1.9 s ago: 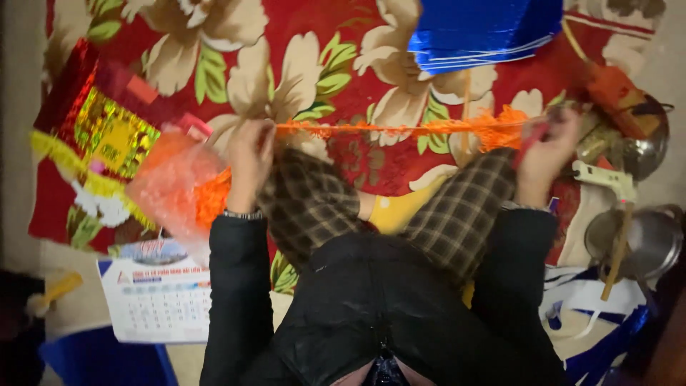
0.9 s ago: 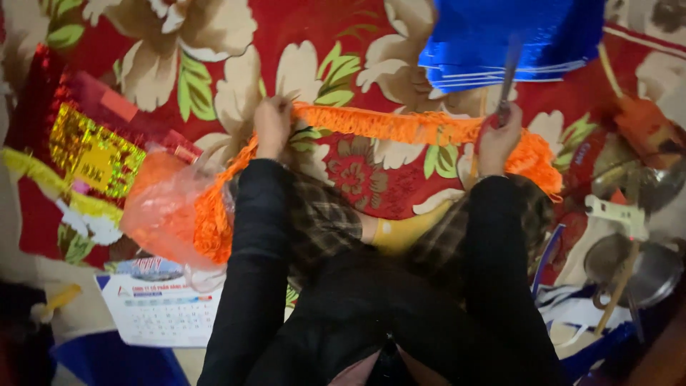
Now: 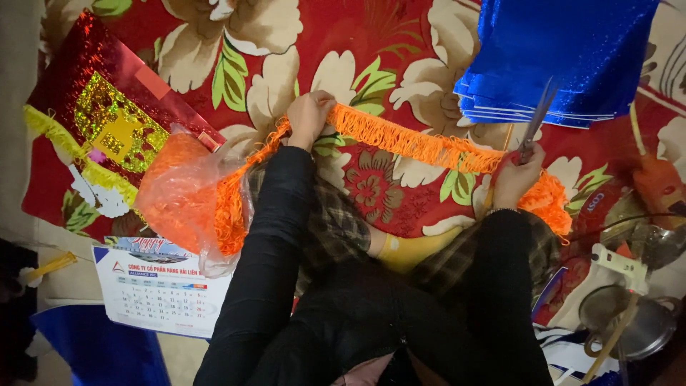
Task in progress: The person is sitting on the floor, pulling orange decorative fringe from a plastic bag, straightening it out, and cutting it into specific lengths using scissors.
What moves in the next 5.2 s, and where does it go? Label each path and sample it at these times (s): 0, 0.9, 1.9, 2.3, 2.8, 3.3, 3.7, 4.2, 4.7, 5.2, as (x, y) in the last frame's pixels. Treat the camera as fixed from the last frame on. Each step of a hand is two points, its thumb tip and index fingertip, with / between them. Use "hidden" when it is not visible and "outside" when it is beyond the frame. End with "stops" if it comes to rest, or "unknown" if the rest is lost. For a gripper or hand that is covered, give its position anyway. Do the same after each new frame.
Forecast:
red-handled scissors: (532, 131) (403, 217) (385, 221) (384, 221) (379, 217) (376, 213) (378, 218) (444, 203) (392, 151) (499, 163)
long orange fringe strand: (375, 131) (345, 151) (338, 160) (338, 166) (293, 182) (291, 186) (290, 189) (272, 182) (254, 181) (263, 177)
cut orange fringe piece: hidden hidden hidden hidden hidden hidden hidden (393, 193) (361, 155) (458, 171)
left hand: (334, 103)/(332, 101) (354, 138)/(354, 135) (346, 150)/(350, 147) (351, 156)/(358, 147) (365, 187)/(353, 128) (370, 199)/(377, 161) (371, 202)/(362, 201) (345, 161)/(339, 133) (318, 144)/(319, 121) (313, 162)/(316, 139)
right hand: (515, 150)/(529, 142) (403, 230)/(402, 208) (386, 246)/(375, 224) (382, 243)/(373, 223) (373, 238)/(364, 217) (371, 232)/(366, 219) (375, 232)/(361, 222) (433, 217)/(424, 196) (396, 187)/(405, 159) (484, 184)/(498, 159)

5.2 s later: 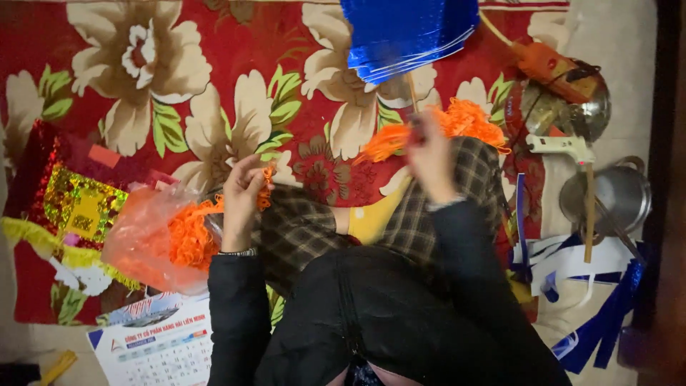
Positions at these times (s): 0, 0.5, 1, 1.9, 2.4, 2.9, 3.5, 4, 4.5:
red-handled scissors: (414, 120) (509, 108) (387, 163) (404, 106) (494, 65) (552, 38) (472, 124) (431, 106) (442, 102)
long orange fringe strand: (220, 204) (224, 204) (232, 199) (274, 177) (156, 72) (285, 121) (322, 168) (319, 155) (340, 148)
plastic bag of orange fringe: (159, 236) (159, 236) (159, 236) (159, 236) (131, 249) (173, 271) (148, 272) stops
cut orange fringe piece: (388, 142) (462, 127) hidden hidden hidden hidden hidden hidden hidden
left hand: (260, 176)/(256, 156) (282, 170)/(280, 150) (293, 169)/(285, 140) (247, 213)/(242, 203) outside (161, 214)/(162, 183) (233, 156)/(236, 157) (276, 160)/(271, 160) (282, 161)/(282, 160)
right hand: (412, 143)/(411, 117) (486, 138)/(513, 108) (370, 173)/(380, 141) (391, 80)/(389, 84) unknown

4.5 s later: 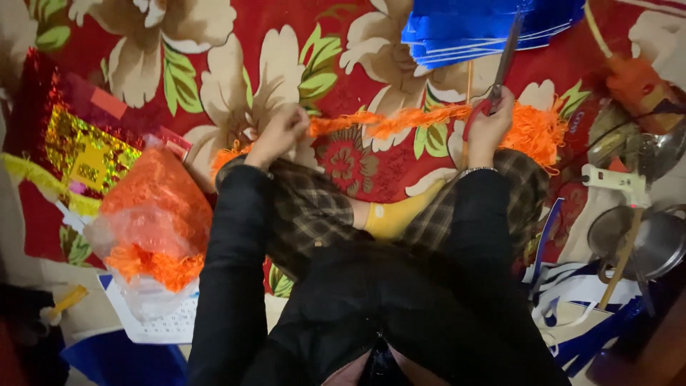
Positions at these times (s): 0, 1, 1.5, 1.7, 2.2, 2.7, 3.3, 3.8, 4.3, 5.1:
red-handled scissors: (497, 88) (502, 72) (505, 73) (509, 77) (413, 207) (353, 212) (346, 210) (340, 206) (333, 191) (338, 186)
long orange fringe strand: (370, 122) (362, 102) (361, 101) (359, 100) (319, 119) (307, 145) (301, 147) (293, 149) (293, 163) (247, 170)
left hand: (304, 126)/(304, 125) (303, 103)/(302, 101) (297, 101)/(296, 101) (295, 99)/(292, 103) (303, 110)/(303, 108) (297, 128)/(297, 125) (288, 129)/(287, 124) (285, 133)/(282, 126) (294, 144)/(289, 137) (312, 166)/(310, 163)
right hand: (483, 101)/(498, 84) (492, 94)/(503, 75) (493, 98)/(507, 79) (493, 101)/(510, 81) (411, 183)/(400, 183) (359, 238)/(339, 220) (345, 235)/(333, 214) (342, 228)/(331, 210) (328, 214)/(321, 192) (329, 208)/(325, 184)

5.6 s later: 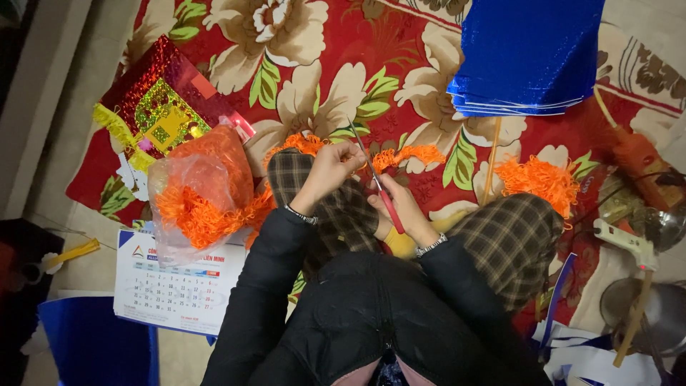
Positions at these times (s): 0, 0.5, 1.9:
red-handled scissors: (378, 184) (377, 185) (603, 145)
long orange fringe strand: (304, 145) (302, 146) (278, 140)
cut orange fringe piece: (409, 155) (409, 155) (532, 156)
left hand: (363, 162)/(364, 161) (365, 164)/(364, 162) (257, 111)/(254, 107)
right hand: (364, 200)/(370, 188) (364, 193)/(370, 187) (576, 163)/(595, 149)

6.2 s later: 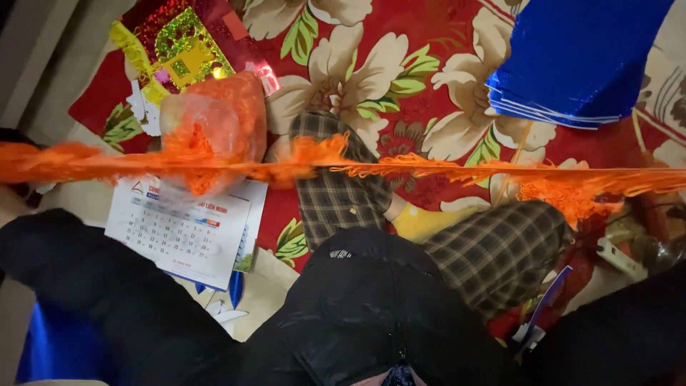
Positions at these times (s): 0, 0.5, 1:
long orange fringe strand: (343, 166) (372, 181) (463, 196)
left hand: (9, 127)/(16, 132) (198, 119)/(191, 106) (417, 182)/(420, 183)

